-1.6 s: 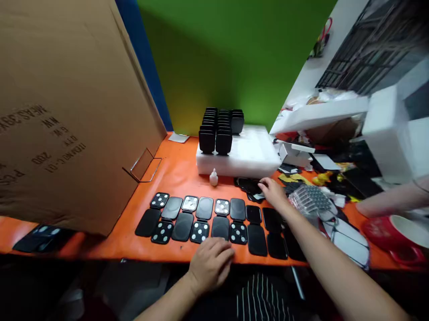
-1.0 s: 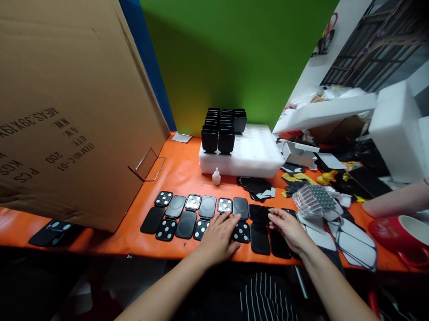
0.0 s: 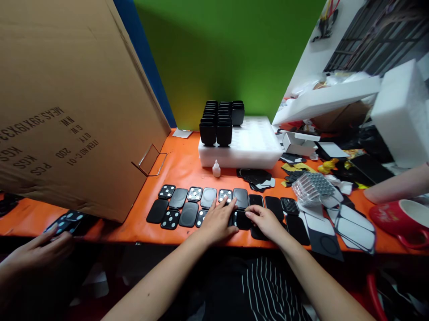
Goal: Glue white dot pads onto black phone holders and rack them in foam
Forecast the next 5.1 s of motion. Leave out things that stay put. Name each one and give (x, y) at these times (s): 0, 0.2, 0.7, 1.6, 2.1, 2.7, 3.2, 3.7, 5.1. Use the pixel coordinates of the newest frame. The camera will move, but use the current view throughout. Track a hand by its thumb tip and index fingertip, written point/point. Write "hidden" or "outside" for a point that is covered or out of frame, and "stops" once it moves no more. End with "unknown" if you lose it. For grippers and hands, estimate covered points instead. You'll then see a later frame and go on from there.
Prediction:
black square pad: hidden hidden hidden hidden hidden (256, 178) (229, 195) (225, 196) (223, 196)
left hand: (239, 230)/(238, 198) (238, 231)/(239, 199) (238, 230)/(239, 202) (238, 229)/(239, 202) (237, 228)/(242, 202) (240, 244)/(248, 232) (244, 230)/(241, 212) stops
right hand: (247, 213)/(244, 213) (247, 213)/(243, 213) (246, 214)/(243, 216) (249, 231)/(239, 221) (242, 233)/(235, 223) (259, 181)/(263, 175) (228, 187)/(228, 192) (226, 188)/(225, 192) (224, 191)/(223, 189)

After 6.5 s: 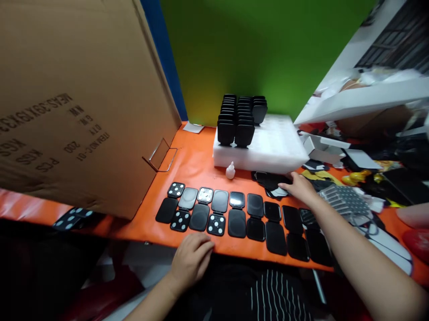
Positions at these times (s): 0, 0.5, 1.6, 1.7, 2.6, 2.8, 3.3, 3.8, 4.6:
black square pad: (275, 185) (225, 222) (212, 226) (212, 226) (212, 225) (212, 225) (215, 224) stops
black square pad: hidden hidden hidden hidden hidden hidden hidden (267, 180) (207, 195)
left hand: (208, 251)/(215, 245) (209, 236)/(211, 215) (209, 235)/(216, 206) (209, 236)/(216, 206) (209, 235)/(217, 207) (209, 236)/(218, 207) (207, 234)/(218, 214) (219, 235)/(226, 228) (214, 219)/(218, 215)
right hand: (280, 183)/(285, 176) (230, 215)/(228, 215) (220, 218)/(216, 220) (220, 218)/(216, 220) (222, 234)/(215, 224) (219, 247)/(212, 232) (229, 251)/(221, 234) (270, 180)/(274, 177) (210, 189)/(209, 191)

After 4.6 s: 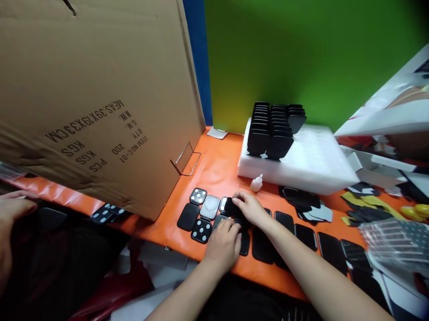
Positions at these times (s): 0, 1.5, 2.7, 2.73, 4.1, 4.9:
black square pad: hidden hidden hidden hidden (305, 217) (283, 237)
left hand: (239, 236)/(243, 231) (239, 235)/(242, 229) (239, 237)/(241, 233) (239, 237)/(241, 233) (213, 220)/(206, 204) (203, 227)/(200, 220)
right hand: (235, 200)/(233, 202) (230, 199)/(228, 201) (236, 217)/(226, 210) (235, 217)/(226, 211) (309, 219)/(316, 225) (291, 241)/(291, 248)

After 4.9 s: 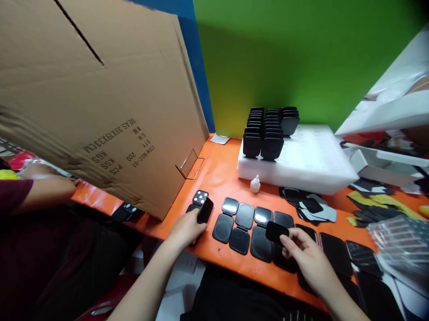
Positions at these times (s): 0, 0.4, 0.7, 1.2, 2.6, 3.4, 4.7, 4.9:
black folding phone holder: (196, 205) (196, 205) (196, 205) (196, 205) (196, 205) (196, 205) (239, 233) (263, 242)
black folding phone holder: (203, 217) (213, 223) (228, 228) (232, 229) (231, 229) (203, 210) (212, 210) (212, 210)
black square pad: (277, 233) (257, 247) (252, 240) (248, 237) (247, 236) (203, 223) (207, 220) (207, 220)
black square pad: hidden hidden hidden hidden hidden hidden (311, 203) (311, 215)
left hand: (204, 225)/(202, 219) (214, 218)/(221, 218) (231, 225)/(238, 218) (231, 226)/(238, 217) (232, 226)/(234, 215) (208, 219)/(203, 202) (244, 233)/(246, 226) (272, 246)/(269, 229)
right hand: (283, 236)/(286, 244) (263, 247)/(270, 260) (256, 241)/(265, 257) (255, 240)/(263, 253) (256, 237)/(261, 254) (249, 253)/(244, 256) (311, 205)/(317, 200) (315, 211)/(320, 221)

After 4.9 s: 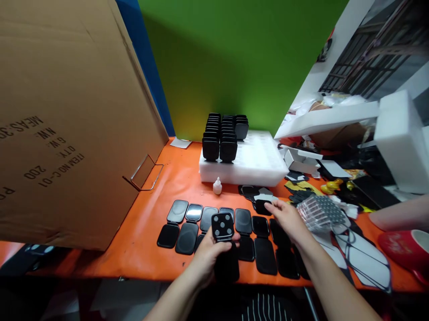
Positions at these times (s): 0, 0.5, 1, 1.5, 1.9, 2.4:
black folding phone holder: (225, 245) (235, 259) (234, 260) (236, 258) (235, 255) (238, 269)
black square pad: (263, 208) (233, 237) (233, 237) (233, 239) (231, 236) (239, 250)
left hand: (233, 246)/(231, 229) (243, 260)/(239, 234) (241, 261)/(239, 233) (241, 258)/(237, 235) (234, 237)/(235, 229) (238, 250)/(239, 237)
right hand: (265, 204)/(269, 212) (239, 232)/(245, 241) (240, 229)/(245, 241) (236, 232)/(249, 244) (239, 228)/(240, 242) (245, 246)/(236, 245)

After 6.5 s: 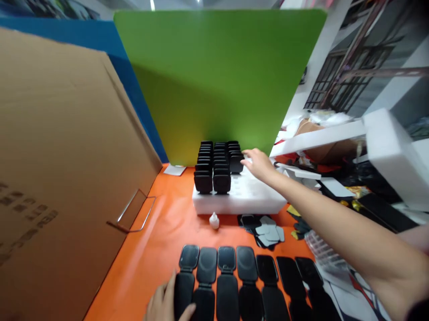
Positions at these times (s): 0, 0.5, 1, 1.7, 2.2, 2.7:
black folding phone holder: (186, 278) (182, 280) (169, 274) (205, 224) (244, 165) (242, 175)
black folding phone holder: (206, 283) (202, 296) (193, 311) (238, 165) hidden hidden
black square pad: (204, 304) (200, 319) outside hidden hidden hidden
black square pad: (189, 257) (188, 260) (175, 257) (228, 225) hidden hidden
right hand: (242, 165)/(241, 160) (207, 285)/(205, 275) (199, 294)/(203, 265) (242, 158)/(237, 158) (248, 171)/(241, 169) (244, 180)/(241, 178)

